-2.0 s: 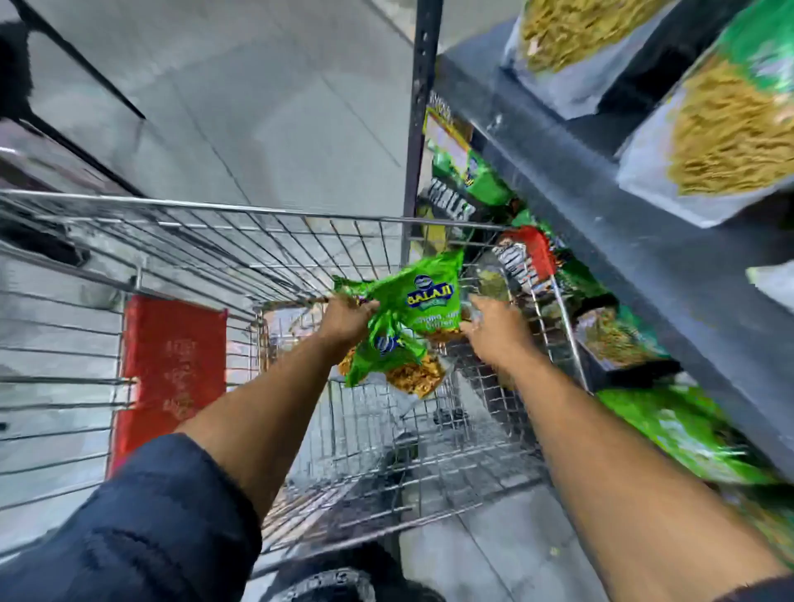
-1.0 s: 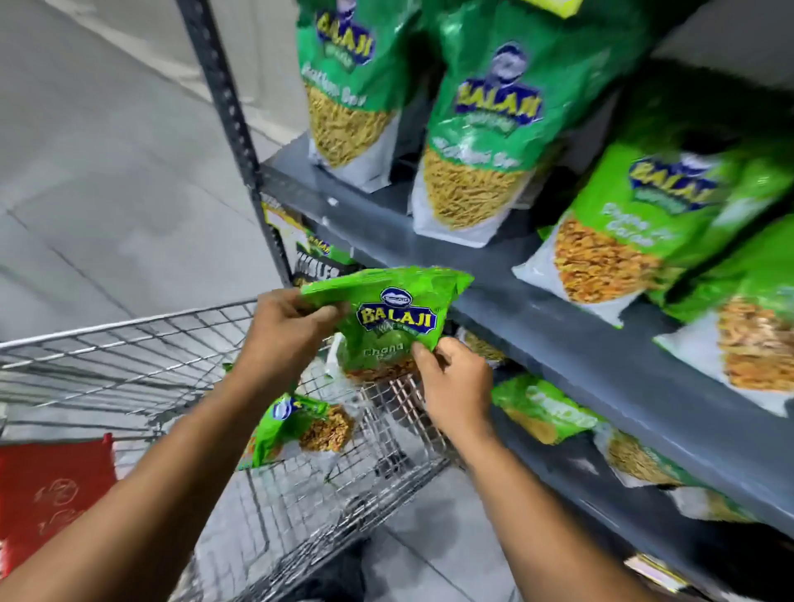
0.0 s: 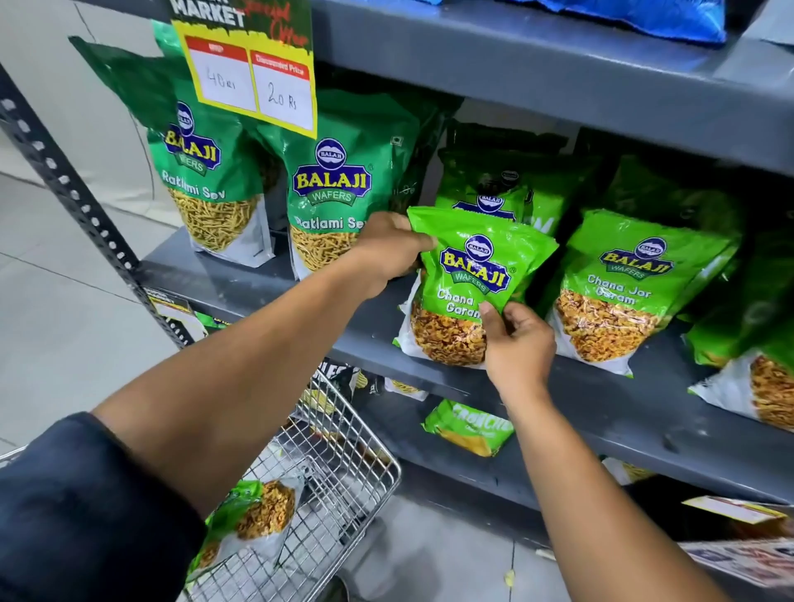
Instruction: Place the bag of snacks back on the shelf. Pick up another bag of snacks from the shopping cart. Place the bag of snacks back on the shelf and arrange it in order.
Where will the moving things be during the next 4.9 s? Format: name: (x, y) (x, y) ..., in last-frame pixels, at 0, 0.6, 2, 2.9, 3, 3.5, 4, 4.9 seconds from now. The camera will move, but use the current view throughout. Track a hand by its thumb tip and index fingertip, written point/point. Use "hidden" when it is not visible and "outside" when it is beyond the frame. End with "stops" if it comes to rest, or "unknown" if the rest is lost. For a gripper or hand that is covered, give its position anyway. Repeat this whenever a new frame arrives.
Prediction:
green Balaji Chana Jor Garam bag: (254, 509) (254, 509) (262, 435) (625, 340) (624, 332) (599, 336) stops
green Balaji Chana Jor Garam bag: (205, 554) (205, 554) (205, 554) (205, 554) (205, 554) (205, 554) (205, 554) (177, 498)
left hand: (436, 242)/(427, 243) (296, 405)/(295, 421) (179, 426)/(185, 435) (639, 275)/(624, 269) (636, 265)/(619, 254) (620, 295)/(598, 259) (223, 515)/(208, 492) (164, 525)/(163, 532)
right hand: (486, 301)/(495, 333) (398, 392)/(404, 376) (297, 452)/(310, 454) (652, 381)/(658, 377) (650, 370)/(657, 367) (664, 391)/(686, 373) (375, 469)/(369, 450) (210, 505)/(236, 473)

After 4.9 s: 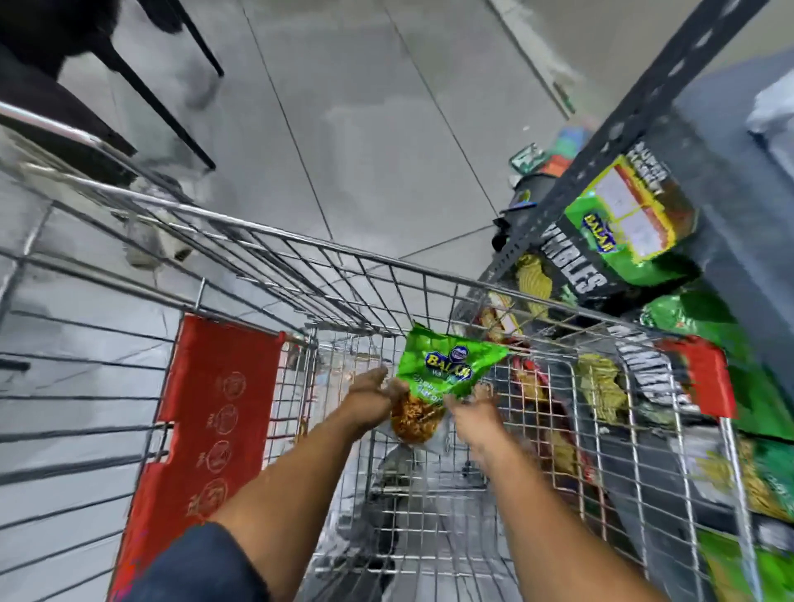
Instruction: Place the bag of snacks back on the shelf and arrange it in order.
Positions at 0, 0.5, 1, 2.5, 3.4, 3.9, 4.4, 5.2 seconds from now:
green Balaji Chana Jor Garam bag: (434, 382) (477, 410) outside hidden hidden hidden hidden hidden
left hand: (407, 389)/(396, 385) (444, 406)/(443, 416) outside outside unknown
right hand: (444, 403)/(472, 388) (482, 419)/(503, 416) outside unknown

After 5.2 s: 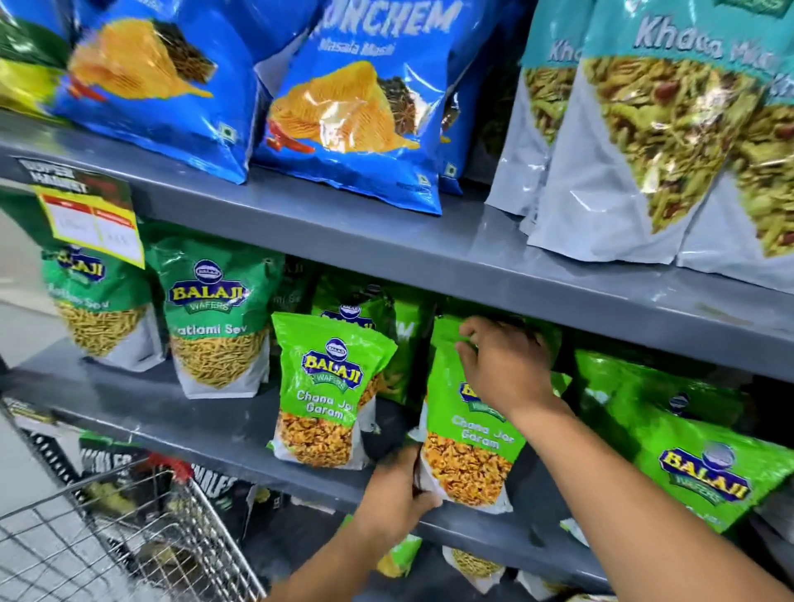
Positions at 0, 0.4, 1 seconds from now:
left hand: (441, 502)/(423, 468) (317, 471)/(299, 420) (309, 468)/(295, 423)
right hand: (451, 345)/(456, 334) (386, 346)/(383, 343) (319, 325)/(324, 322)

